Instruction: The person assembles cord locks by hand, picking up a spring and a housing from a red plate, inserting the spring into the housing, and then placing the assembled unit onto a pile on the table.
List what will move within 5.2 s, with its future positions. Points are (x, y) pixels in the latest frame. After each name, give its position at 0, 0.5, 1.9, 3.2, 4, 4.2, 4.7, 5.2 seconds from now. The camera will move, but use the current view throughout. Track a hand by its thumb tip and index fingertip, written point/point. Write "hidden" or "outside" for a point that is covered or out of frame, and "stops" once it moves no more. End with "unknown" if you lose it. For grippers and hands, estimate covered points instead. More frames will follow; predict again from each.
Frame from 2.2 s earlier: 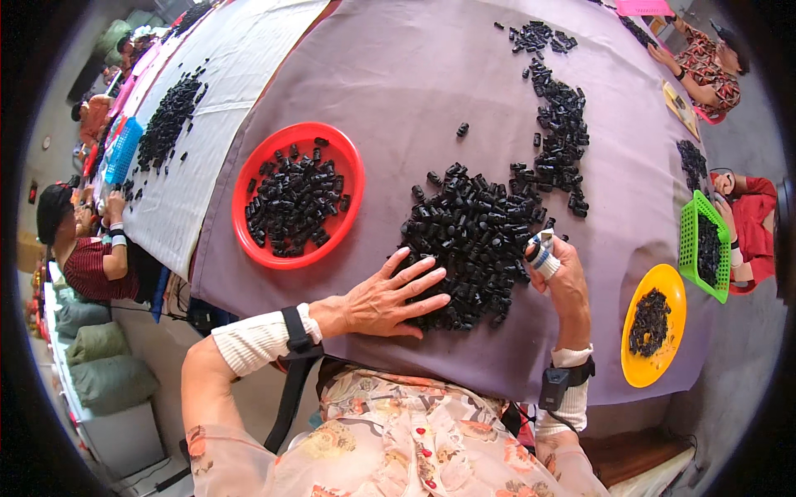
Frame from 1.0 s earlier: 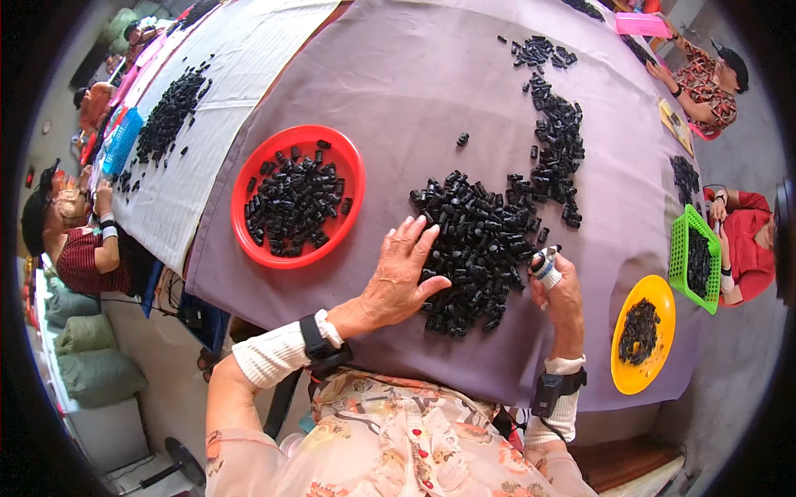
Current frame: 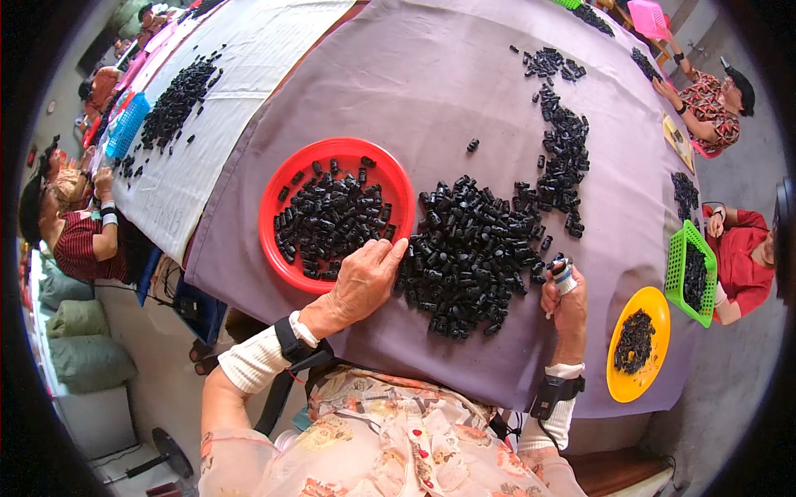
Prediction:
small trimming blade: (560, 262) (560, 262) (512, 278) (523, 243) (511, 234) (503, 232) (485, 236) (415, 227)
black cord lock piece: hidden hidden hidden hidden hidden hidden (427, 265) (381, 239)
pile of black cord lock pieces: (468, 255) (468, 255) (469, 247) (466, 230) (446, 221) stops
left hand: (391, 265)/(403, 239) (394, 266)/(403, 239) (453, 323)/(474, 313) (464, 307)/(492, 297) (374, 269)/(385, 246) (367, 270)/(375, 251) (431, 271)/(425, 258) (364, 228)/(382, 224)
right hand: (561, 266)/(555, 267) (558, 267)/(555, 267) (504, 279)/(497, 290) (520, 248)/(511, 245) (508, 243)/(500, 249) (495, 241)/(491, 248) (478, 249)/(474, 251) (412, 244)/(417, 236)

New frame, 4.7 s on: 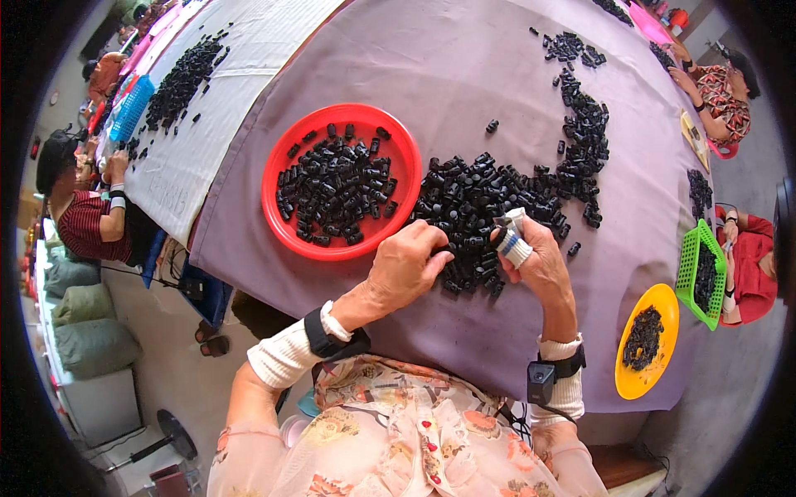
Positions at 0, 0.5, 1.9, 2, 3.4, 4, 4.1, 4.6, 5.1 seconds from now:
small trimming blade: (504, 221) (432, 209) (434, 212) (434, 212) (429, 221) (430, 222) (431, 222) (435, 232) (444, 227)
black cord lock piece: (442, 248) (396, 221) (411, 215) (410, 214) (421, 235) (422, 236) (423, 236) (427, 244) (431, 237)
left hand: (445, 255)/(439, 242) (378, 209)/(397, 205) (394, 211)/(411, 200) (394, 210)/(412, 199) (406, 216)/(423, 209) (411, 216)/(424, 209) (412, 217)/(424, 210) (417, 224)/(429, 217) (417, 220)/(434, 212)
right hand: (495, 234)/(491, 236) (429, 228)/(434, 218) (427, 227)/(434, 221) (426, 230)/(436, 224) (419, 257)/(435, 234) (417, 253)/(437, 233) (417, 254)/(437, 233) (423, 260)/(440, 245) (432, 260)/(447, 243)

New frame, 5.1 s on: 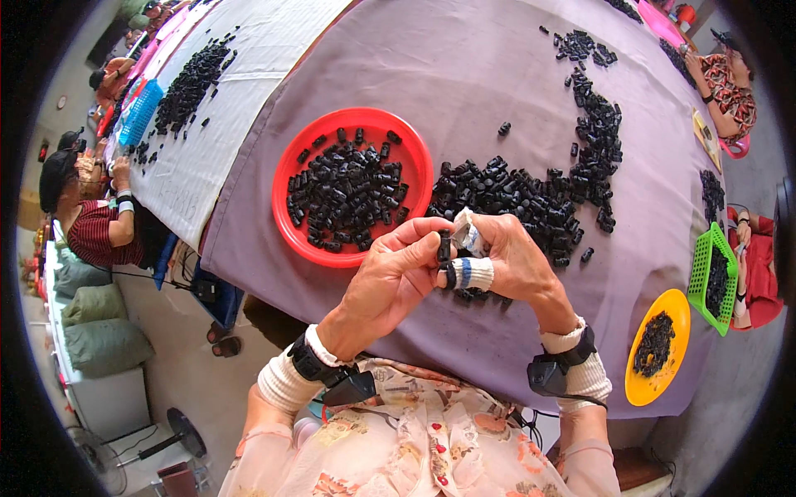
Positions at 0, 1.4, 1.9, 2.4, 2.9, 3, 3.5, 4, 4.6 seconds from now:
black cord lock piece: (444, 247) (444, 254) (447, 252) (446, 251) (443, 258) (442, 258) (441, 264) (440, 265) (441, 257)
left hand: (430, 230)/(448, 221) (431, 232)/(445, 226) (431, 236)/(447, 226) (431, 235)/(443, 228) (429, 239)/(443, 231) (429, 239)/(442, 232) (430, 243)/(438, 238) (429, 245)/(437, 239) (430, 251)/(436, 238)
right hand: (445, 271)/(460, 253) (442, 277)/(464, 252) (440, 280)/(464, 252) (444, 278)/(462, 251) (439, 283)/(460, 252) stops

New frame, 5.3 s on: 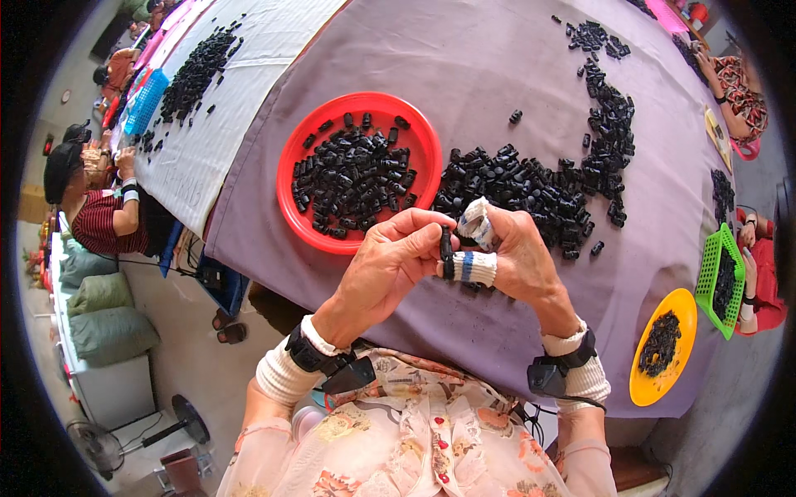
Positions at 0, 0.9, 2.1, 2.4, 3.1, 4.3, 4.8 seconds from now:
small trimming blade: (465, 229) (457, 238) (455, 234) (453, 243) (463, 232) (452, 238) (457, 237)
right hand: (445, 260)/(465, 236) (439, 277)/(465, 249) (439, 276)/(462, 249) (439, 280)/(459, 252) (442, 268)/(462, 246) (438, 279)/(453, 253) (439, 279)/(459, 251)

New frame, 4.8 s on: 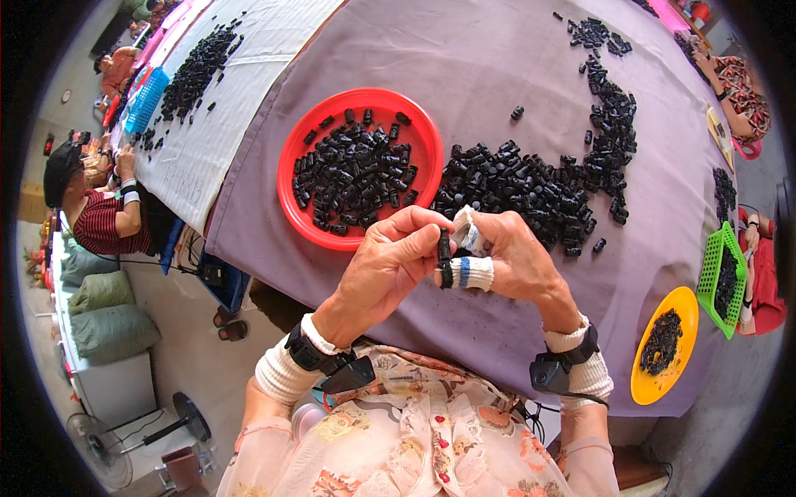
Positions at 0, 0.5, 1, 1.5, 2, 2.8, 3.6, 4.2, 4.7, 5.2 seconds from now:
small trimming blade: (459, 234) (458, 235) (459, 236) (456, 240) (485, 228) (535, 218) (500, 212) (481, 215) (483, 215) (479, 206)
black cord lock piece: (444, 245) (447, 249) (448, 252) (446, 254) (410, 217) hidden hidden hidden hidden hidden
black cord lock piece: hidden hidden hidden hidden hidden hidden (462, 221) (466, 244) (468, 237) (466, 231)
left hand: (428, 227)/(446, 225) (431, 227)/(452, 223) (434, 228)/(447, 226) (434, 227)/(442, 225) (394, 200)/(409, 202) (383, 170)/(385, 157) (449, 218)/(452, 210) (463, 259)/(457, 227) (459, 247)/(456, 230) (449, 229)/(455, 221)
right hand: (441, 276)/(461, 248) (445, 275)/(466, 250) (444, 277)/(467, 247) (443, 278)/(465, 251) (475, 251)/(487, 236) (524, 236)/(524, 232) (486, 232)/(494, 217) (480, 234)/(478, 225) (478, 234)/(477, 224) (471, 225)/(473, 213)

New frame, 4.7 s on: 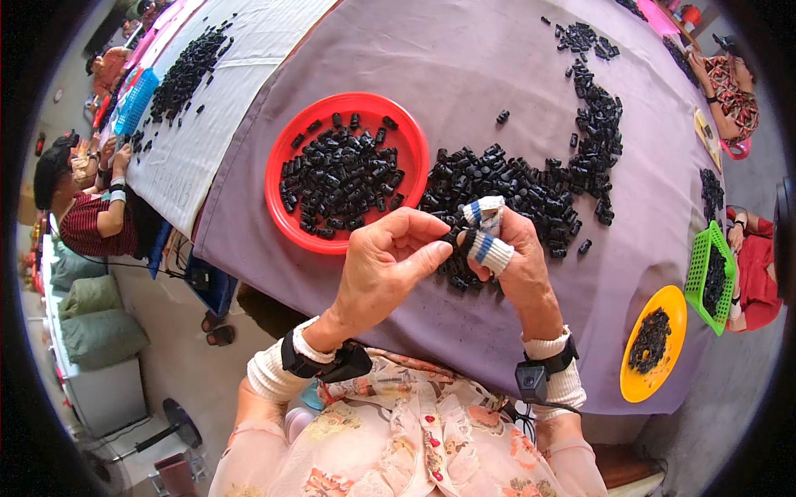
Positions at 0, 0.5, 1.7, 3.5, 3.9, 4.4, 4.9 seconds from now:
small trimming blade: (468, 217) (463, 208) (446, 226) (448, 234) stops
black cord lock piece: (453, 239) (451, 233) (432, 239) (440, 248) (438, 252) stops
left hand: (444, 249)/(441, 232) (434, 231)/(441, 223) (416, 222)/(434, 213) (425, 230)/(444, 220) (425, 234)/(442, 220) stops
right hand: (463, 236)/(462, 226) (456, 227)/(458, 215) (429, 268)/(448, 239) (434, 274)/(451, 253) (433, 277)/(451, 254) (431, 277)/(447, 259) (432, 281)/(457, 256)

